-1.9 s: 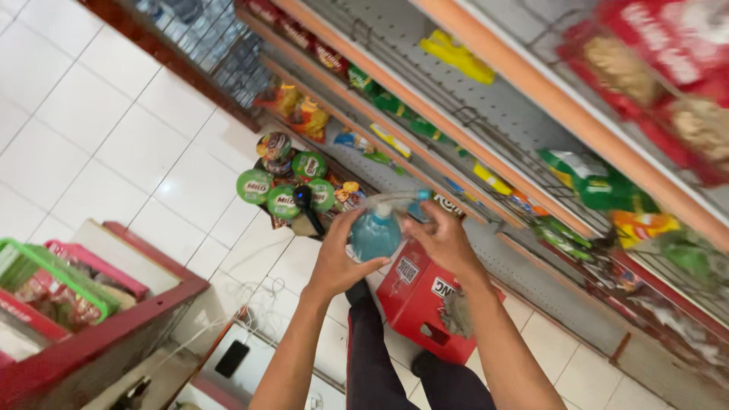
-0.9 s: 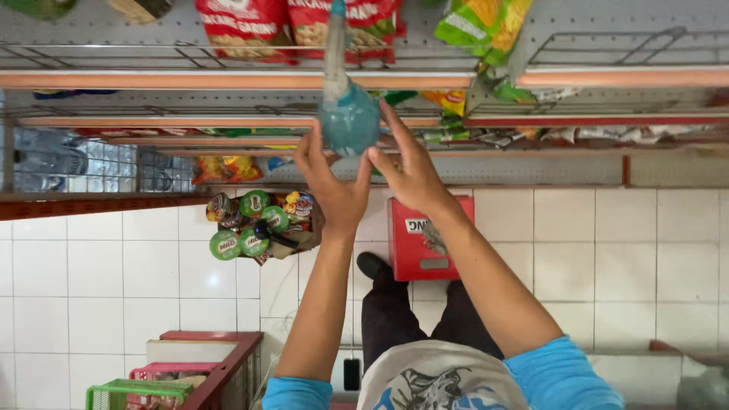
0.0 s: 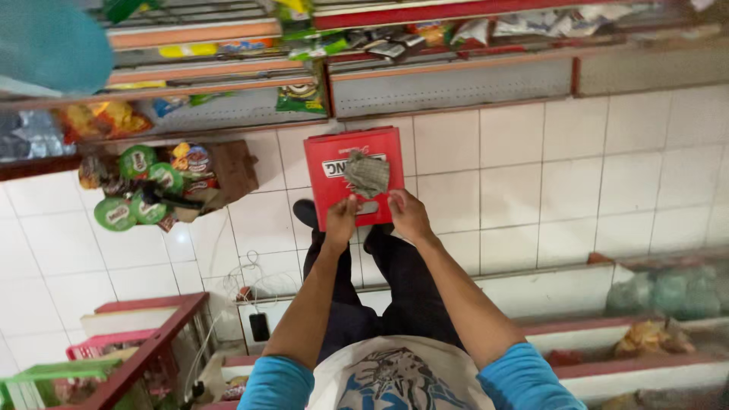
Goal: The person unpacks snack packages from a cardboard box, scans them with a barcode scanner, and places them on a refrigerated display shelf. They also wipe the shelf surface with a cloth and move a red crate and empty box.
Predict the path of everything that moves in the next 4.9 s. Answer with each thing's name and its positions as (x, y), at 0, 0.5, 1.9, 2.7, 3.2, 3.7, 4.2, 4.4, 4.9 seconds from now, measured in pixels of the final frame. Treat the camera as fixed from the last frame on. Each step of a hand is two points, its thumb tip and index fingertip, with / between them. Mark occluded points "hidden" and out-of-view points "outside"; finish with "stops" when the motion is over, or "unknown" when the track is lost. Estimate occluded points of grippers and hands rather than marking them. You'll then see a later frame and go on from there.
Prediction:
cardboard box of snacks: (182, 182) (182, 182) (179, 183) (186, 209) (308, 192) (321, 179) (316, 179) (325, 186) (325, 186)
grey checked cloth: (367, 173) (367, 173) (367, 173) (367, 173) hidden hidden hidden hidden (418, 175)
green Milo cup: (115, 213) (115, 213) (115, 213) (78, 240) (220, 196) (240, 173) stops
left hand: (357, 197)/(360, 198) (201, 257)/(224, 243) (139, 232)/(144, 231) (113, 311)/(120, 306) (277, 289)/(279, 284) (290, 286)/(289, 282) (396, 305)/(397, 284) (429, 279)/(433, 256) (470, 226)/(472, 206)
right hand: (387, 198)/(392, 188) (241, 218)/(242, 203) (136, 164)/(139, 162) (151, 211)/(155, 206) (339, 204)/(335, 197) (368, 187)/(364, 184) (370, 191)/(377, 176) (432, 185)/(432, 179) (415, 217)/(416, 204)

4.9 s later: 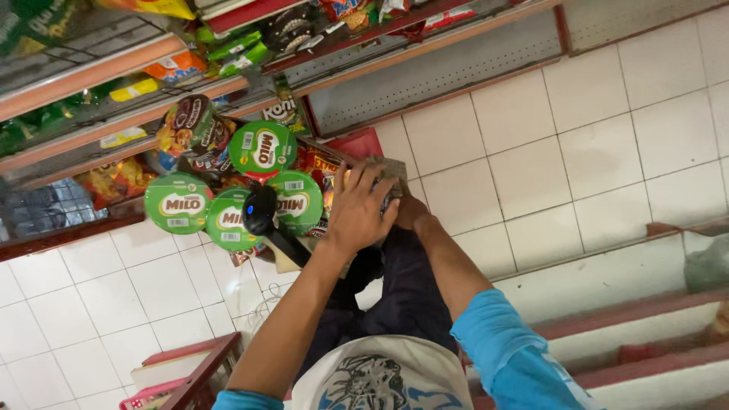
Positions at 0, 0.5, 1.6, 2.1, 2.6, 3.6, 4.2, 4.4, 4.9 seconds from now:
cardboard box of snacks: (279, 199) (279, 199) (279, 199) (287, 204) (305, 213) (280, 236) stops
grey checked cloth: (393, 174) (396, 172) (369, 195) stops
green Milo cup: (179, 203) (179, 203) (179, 203) (182, 211) (233, 249) (199, 290) (190, 294) (189, 283) (131, 302)
left hand: (399, 203)/(396, 179) (396, 207)/(391, 179) (229, 302)/(224, 300) (265, 277)/(259, 279) (334, 275)/(331, 273) (159, 301)/(167, 277) (169, 292)/(187, 277) (173, 289)/(180, 270) (89, 300)/(114, 274)
right hand: (389, 218)/(391, 203) (391, 207)/(393, 193) (280, 320)/(288, 310) (316, 313)/(314, 286) (393, 277)/(384, 268) (218, 388)/(214, 375) (153, 331)/(169, 304) (160, 320)/(172, 299) (110, 318)/(129, 301)

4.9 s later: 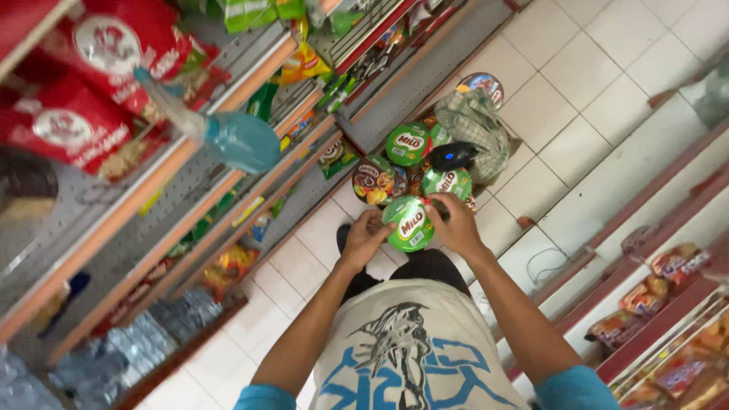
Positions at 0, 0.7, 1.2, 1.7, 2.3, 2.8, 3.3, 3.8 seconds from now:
grey checked cloth: (476, 129) (479, 126) (493, 128) (468, 151) (456, 166) (435, 168) (439, 187) (418, 193)
green Milo cup: (409, 223) (456, 182) (486, 165) (464, 160) (447, 142) (446, 126) (422, 156) (382, 163)
left hand: (394, 224)/(387, 216) (451, 181)/(438, 161) (489, 157)/(473, 139) (454, 139)/(448, 138) (432, 132)/(429, 126) (428, 133)/(451, 135) (402, 155)/(406, 134) (384, 163)/(366, 145)
right hand: (426, 211)/(428, 201) (515, 169)/(524, 141) (560, 136)/(562, 127) (533, 161)/(526, 154) (494, 164)/(488, 143) (462, 170)/(469, 146) (471, 179)/(474, 156) (441, 196)/(441, 174)

